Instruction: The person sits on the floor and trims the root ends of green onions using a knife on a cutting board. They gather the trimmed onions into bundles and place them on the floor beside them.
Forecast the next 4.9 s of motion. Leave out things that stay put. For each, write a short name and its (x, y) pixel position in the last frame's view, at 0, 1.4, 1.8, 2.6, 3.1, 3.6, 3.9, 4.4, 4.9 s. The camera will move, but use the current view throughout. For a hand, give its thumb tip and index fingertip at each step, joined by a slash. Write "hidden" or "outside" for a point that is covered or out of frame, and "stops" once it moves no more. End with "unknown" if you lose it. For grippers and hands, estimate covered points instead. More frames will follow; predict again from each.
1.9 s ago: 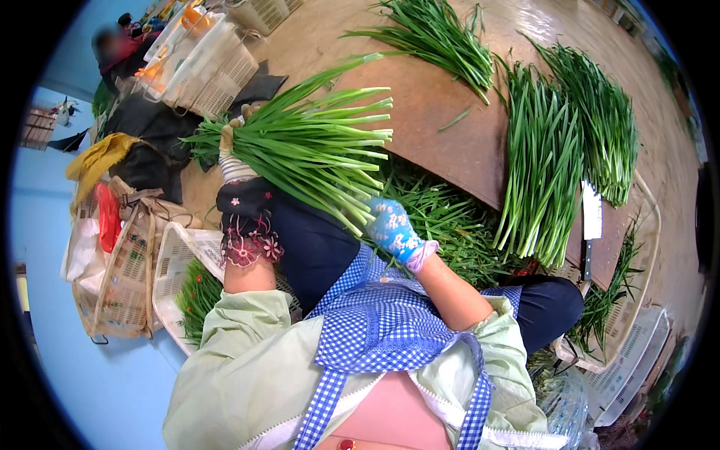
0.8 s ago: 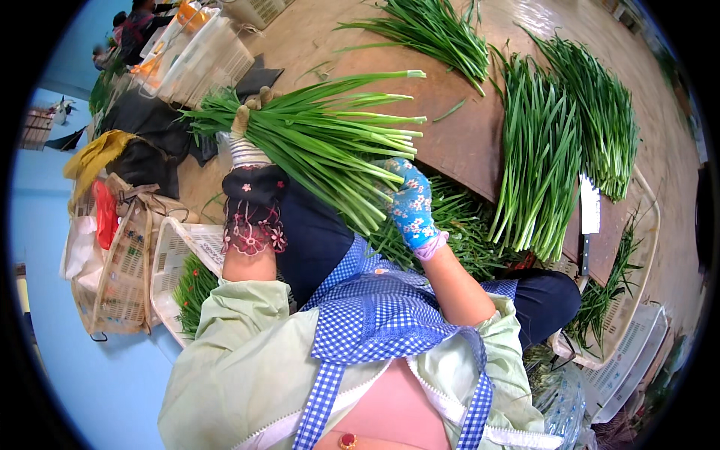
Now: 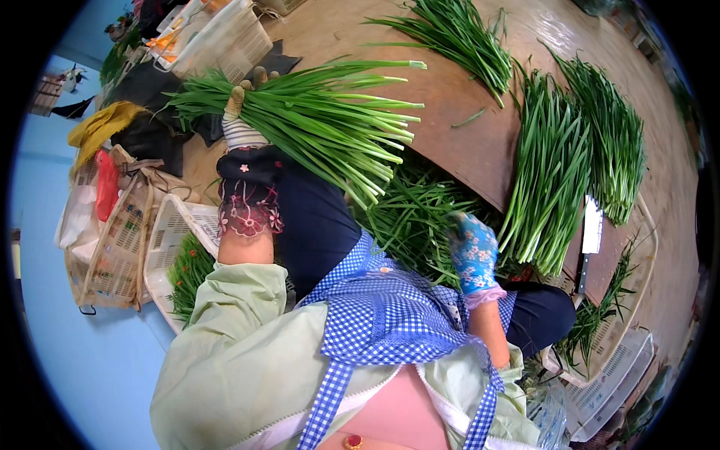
large bunch of green onions: (306, 121) (335, 132) (346, 143) (348, 132) (303, 103) (419, 114) (431, 107) stops
left hand: (238, 89)/(245, 87) (265, 87)/(278, 81) (266, 85)/(281, 79) (284, 77)/(295, 76) (245, 59)/(256, 56) (415, 48)/(424, 54) (391, 100)/(370, 92) (421, 156)/(429, 161) (421, 161)/(424, 164)
right hand: (452, 230)/(454, 222) (404, 203)/(411, 188) (456, 149)/(441, 134) (457, 163)/(450, 155) (456, 135)/(460, 129) (478, 149)/(469, 138) (470, 170)/(479, 159) (454, 212)/(471, 194) (425, 253)/(424, 236)

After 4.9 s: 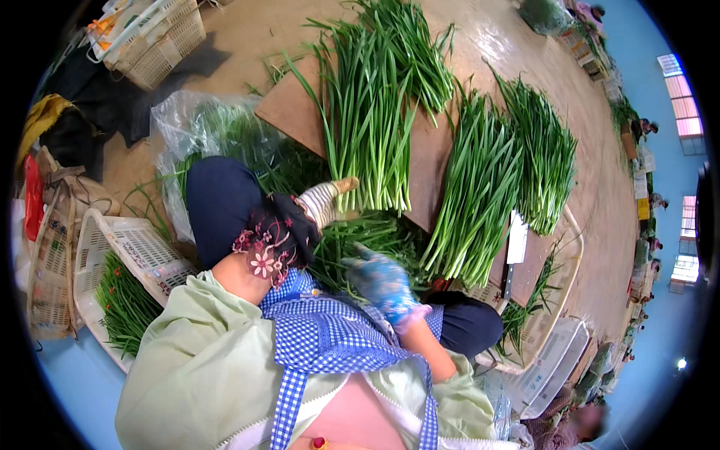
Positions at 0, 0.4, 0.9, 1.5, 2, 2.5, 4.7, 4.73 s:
large bunch of green onions: (367, 126) (371, 125) (369, 128) (366, 127) (366, 127) (364, 123) (329, 105) (332, 109)
left hand: (351, 181)/(353, 182) (365, 186)/(370, 188) (384, 196)/(383, 196) (364, 183)/(353, 195) (372, 172)/(355, 181) (373, 184)/(364, 188) (345, 166)/(359, 158) (352, 171)/(364, 164)
right hand: (355, 273)/(353, 256) (411, 187)/(421, 177) (429, 194)/(435, 190) (358, 240)/(367, 237) (408, 197)/(412, 186) (413, 186)/(419, 180) (437, 181)/(432, 173) (431, 185)/(429, 177)

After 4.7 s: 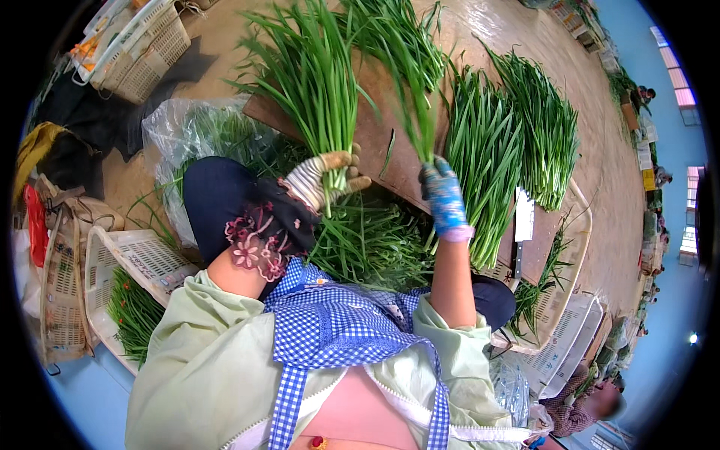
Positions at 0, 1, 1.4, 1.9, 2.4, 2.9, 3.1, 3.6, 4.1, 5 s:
large bunch of green onions: (317, 99) (312, 96) (306, 105) (297, 64) (333, 105) (337, 113) (329, 108) (328, 171) (502, 151) (481, 185)
left hand: (342, 159)/(355, 151) (321, 132)/(344, 127) (324, 165)/(348, 161) (320, 150)/(348, 136) (383, 162)/(400, 155) (382, 206)/(390, 207) (386, 211)/(393, 213) (331, 169)/(351, 170) (454, 165)/(425, 143) (475, 182)/(439, 132)
right hand: (426, 165)/(423, 158) (332, 271)/(321, 251) (366, 151)/(374, 135) (396, 204)/(395, 185) (379, 171)/(398, 143) (347, 195)/(390, 152) (355, 195)/(389, 142) (352, 265)/(379, 203) (455, 222)/(504, 198) (402, 261)/(402, 250)

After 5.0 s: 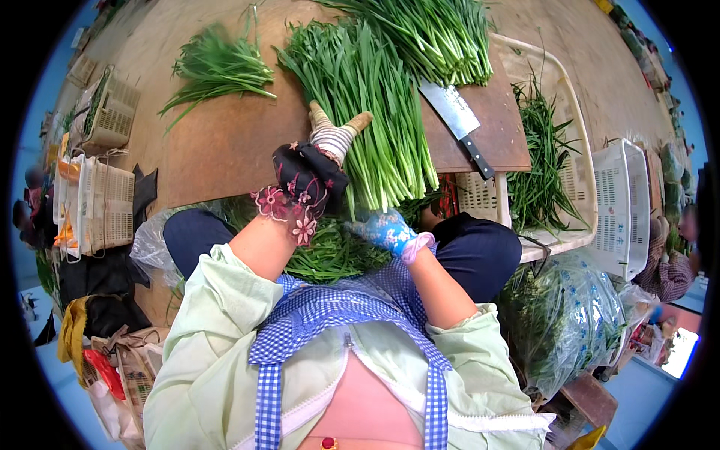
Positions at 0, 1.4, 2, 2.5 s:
large bunch of green onions: (360, 118) (327, 87) hidden hidden
small loose bunch of green onions: (223, 70) (223, 70) (197, 74) (183, 130)
left hand: (367, 118)/(309, 103) (381, 133)/(320, 107) (246, 145)/(236, 142) (190, 155)/(215, 143)
right hand: (352, 236)/(352, 225) (355, 99)/(355, 79) (233, 95)/(243, 51) (221, 158)/(225, 127)

